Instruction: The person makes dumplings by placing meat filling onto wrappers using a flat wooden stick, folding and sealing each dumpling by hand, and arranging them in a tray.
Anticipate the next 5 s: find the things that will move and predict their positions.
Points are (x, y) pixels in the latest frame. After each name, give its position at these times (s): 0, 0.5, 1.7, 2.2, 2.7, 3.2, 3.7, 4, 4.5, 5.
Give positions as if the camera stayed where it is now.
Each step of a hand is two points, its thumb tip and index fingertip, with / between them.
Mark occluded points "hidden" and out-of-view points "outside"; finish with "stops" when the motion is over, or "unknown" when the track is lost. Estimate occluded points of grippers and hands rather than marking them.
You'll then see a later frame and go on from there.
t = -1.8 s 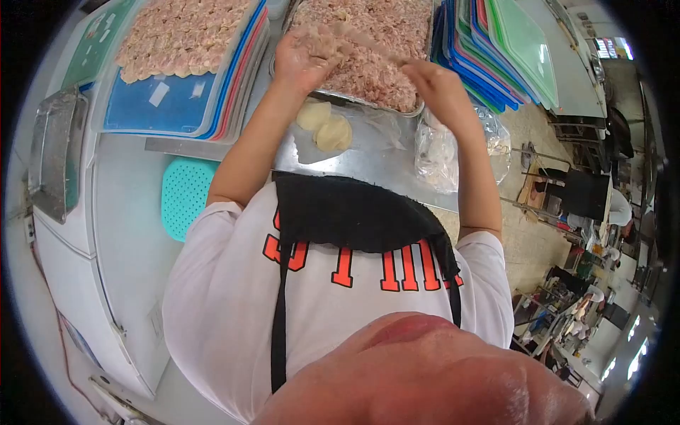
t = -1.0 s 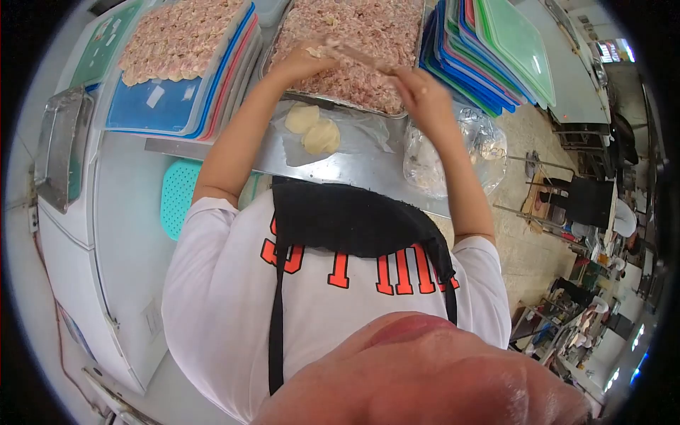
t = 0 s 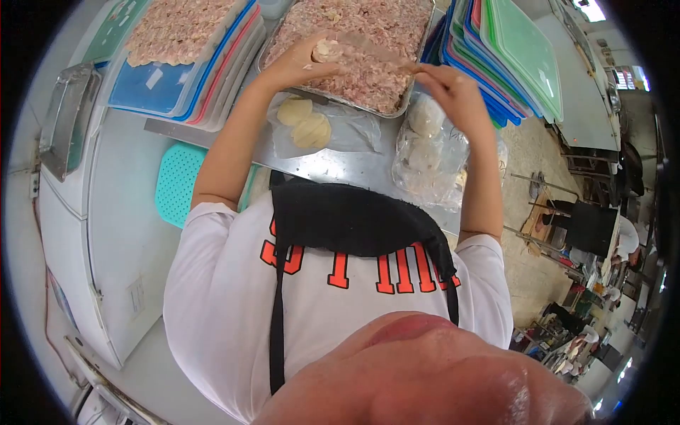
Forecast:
flat wooden stick: (382, 55) (351, 59) (303, 71) (325, 73) (335, 92) (374, 78) (412, 57) (412, 72) (388, 53) (372, 31)
open-topped meat dumpling: (326, 50) (304, 65) (141, 53) (126, 61) (121, 68) (123, 63) (124, 57) stops
left hand: (342, 67)/(335, 33) (310, 88)/(314, 71) (134, 73)/(136, 51) (124, 63)/(124, 52) (115, 71)/(115, 51) (133, 57)/(128, 36) (309, 134)/(314, 121) (305, 139)/(307, 128) (308, 137)/(311, 129) (291, 81)/(292, 67)
right hand: (418, 71)/(417, 62) (391, 84)/(391, 73) (306, 115)/(318, 100) (317, 130)/(321, 119) (325, 149)/(326, 137) (377, 130)/(371, 122) (431, 70)/(437, 80) (422, 83)/(428, 91) (407, 62)/(414, 70) (382, 34)/(391, 42)

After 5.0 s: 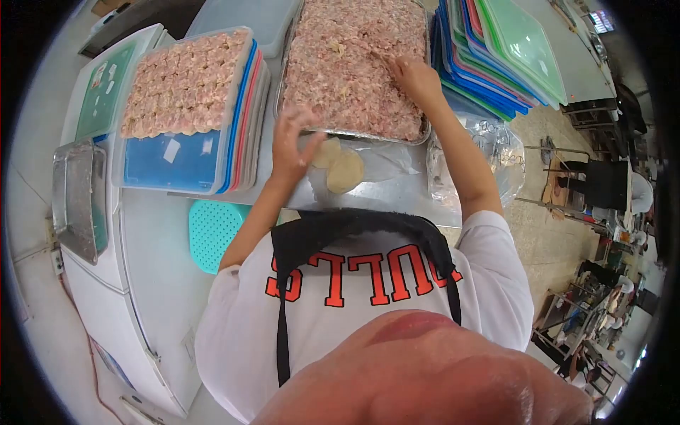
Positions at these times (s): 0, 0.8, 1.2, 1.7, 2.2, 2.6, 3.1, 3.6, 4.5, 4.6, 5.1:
flat wooden stick: (380, 57) (366, 42) (370, 57) (360, 36) (373, 20) (349, 33) (363, 27) (338, 49) (349, 63) (364, 71) (355, 47)
left hand: (324, 133)/(320, 118) (331, 99)/(313, 73) (321, 89)/(307, 66) unknown
right hand: (392, 60)/(401, 65) (366, 41)/(379, 41) (393, 56)/(401, 56) (371, 35)/(380, 38) (381, 17)/(389, 13) (357, 34)/(366, 34) (384, 27)/(387, 23) (354, 41)/(359, 40) (368, 60)/(372, 56) (381, 68)/(384, 60) (374, 44)/(385, 44)

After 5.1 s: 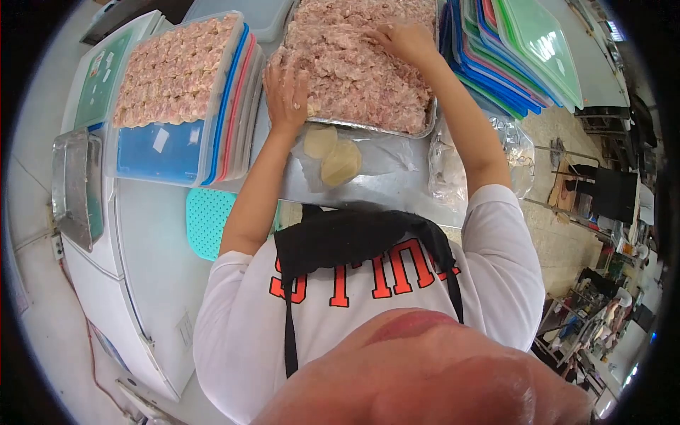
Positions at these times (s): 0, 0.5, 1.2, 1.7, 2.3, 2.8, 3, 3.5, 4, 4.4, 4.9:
flat wooden stick: (356, 32) (404, 55) (399, 44) (385, 63) (381, 34) (370, 61) (371, 52) (339, 35) (391, 75) (406, 93) (385, 45)
left hand: (303, 70)/(297, 50) (305, 72)/(300, 63) (316, 71)/(299, 55) (317, 70)/(296, 52) (314, 73)/(295, 52) (304, 70)/(288, 50) (296, 68)/(278, 47) (301, 66)/(285, 47) (305, 72)/(297, 58) (338, 152)/(335, 145) (323, 143)/(321, 136)
right hand: (376, 29)/(389, 30) (434, 51)/(443, 51) (406, 43)/(414, 46) (409, 64)/(421, 67) (383, 25)/(393, 29) (382, 64)/(387, 63) (400, 55)/(406, 50) (355, 28)/(366, 27) (413, 85)/(424, 89) (414, 95)/(429, 99) (415, 69)/(408, 52)

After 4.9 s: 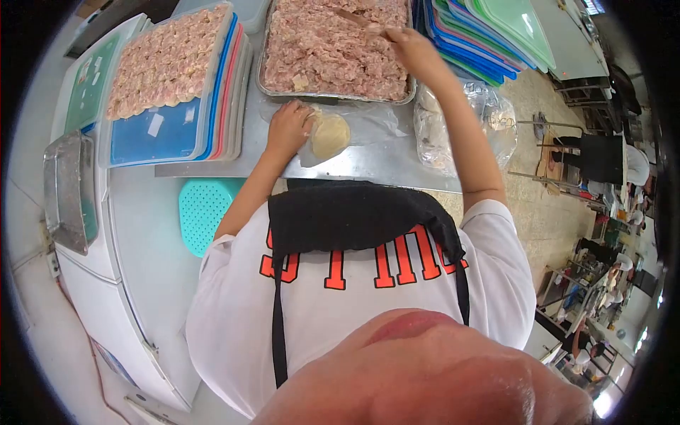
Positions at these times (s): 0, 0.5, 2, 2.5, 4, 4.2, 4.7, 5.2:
flat wooden stick: (363, 22) (361, 27) (361, 73) (360, 63) (323, 86) (315, 62) (315, 93) (344, 62)
dumpling wrapper made into a dumpling: (310, 119) (309, 109) (328, 116) (315, 82) (278, 111) (273, 111) (270, 106) (310, 51)
left hand: (312, 117)/(310, 111) (297, 94)/(304, 92) (322, 104)/(331, 99) (297, 69)/(311, 63) (256, 97)/(275, 90) (251, 98)/(270, 91) (248, 93)/(267, 86) (270, 35)/(305, 22)
right hand: (393, 41)/(385, 27) (398, 47)/(389, 34) (388, 78)/(396, 79) (376, 71)/(375, 71) (338, 80)/(351, 81) (322, 56)/(333, 52) (325, 84)/(334, 83) (369, 77)/(367, 67)

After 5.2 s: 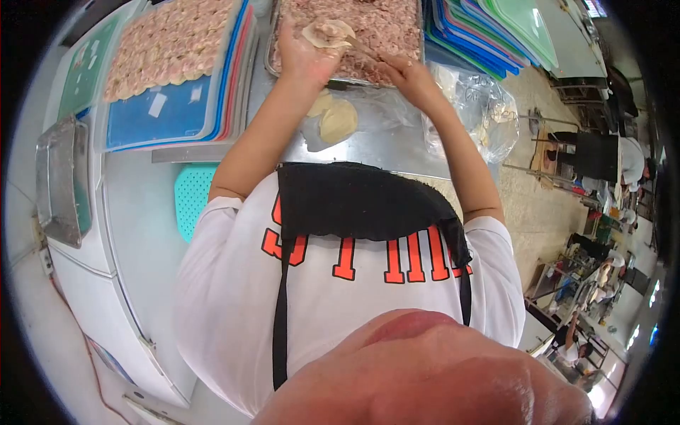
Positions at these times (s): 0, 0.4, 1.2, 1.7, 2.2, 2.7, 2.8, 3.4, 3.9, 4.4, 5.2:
flat wooden stick: (359, 47) (387, 47) (402, 66) (385, 45) (413, 39) (408, 48) (422, 40) (403, 59) (400, 54) (283, 86) (364, 93)
dumpling wrapper made into a dumpling: (328, 33) (327, 31) (344, 70) (347, 38) (376, 28) (350, 31) (359, 37) (351, 37) (346, 41) (240, 76) (147, 98)
left hand: (288, 15)/(323, 5) (284, 25)/(311, 7) (313, 54)/(339, 48) (324, 12)/(345, 11) (395, 46)/(395, 13) (369, 45)/(353, 23) (375, 50)/(366, 19) (368, 56)/(356, 25) (372, 63)/(370, 43) (259, 91)/(257, 61) (157, 112)/(149, 74)
right hand: (385, 63)/(382, 53) (429, 55)/(429, 46) (421, 68)/(417, 78) (424, 62)/(419, 50) (456, 60)/(446, 54) (437, 64)/(434, 54) (451, 58)/(444, 54) (432, 69)/(428, 61) (448, 85)/(449, 69) (346, 110)/(343, 86) (377, 140)/(371, 130)

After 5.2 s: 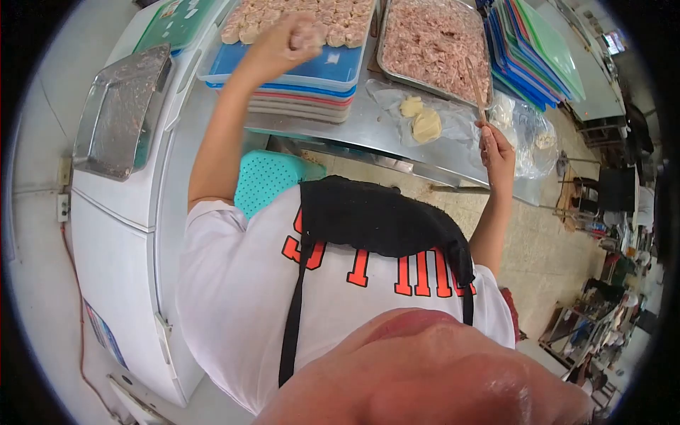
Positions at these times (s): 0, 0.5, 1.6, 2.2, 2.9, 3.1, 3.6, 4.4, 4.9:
flat wooden stick: (476, 91) (473, 115) (489, 89) (472, 67) (471, 89) (481, 90) (456, 67) (476, 75) (468, 52)
dumpling wrapper made into a dumpling: (305, 35) (354, 49) (350, 52) stops
round dumpling wrapper: (426, 125) (426, 125) (426, 125) (426, 125) (435, 118) (436, 121) (438, 100) (433, 60) (448, 41)
round yellowish dumpling wrapper: hidden hidden hidden hidden hidden hidden (438, 113) (463, 129) (463, 129)
left hand: (316, 49)/(311, 19) (360, 54)/(361, 28) (437, 107)/(449, 94) (439, 128)/(441, 119) (450, 98)/(446, 98) (452, 107)/(448, 105) (447, 85)/(447, 87) (435, 43)/(436, 37) (436, 21)/(449, 23)
right hand: (484, 126)/(476, 120) (481, 146)/(473, 141) (499, 120)/(492, 115) (490, 74)/(491, 76) (483, 88)/(484, 91) (491, 91)/(495, 94) (472, 78)/(468, 84) (479, 87)/(473, 98) (482, 71)/(475, 71)

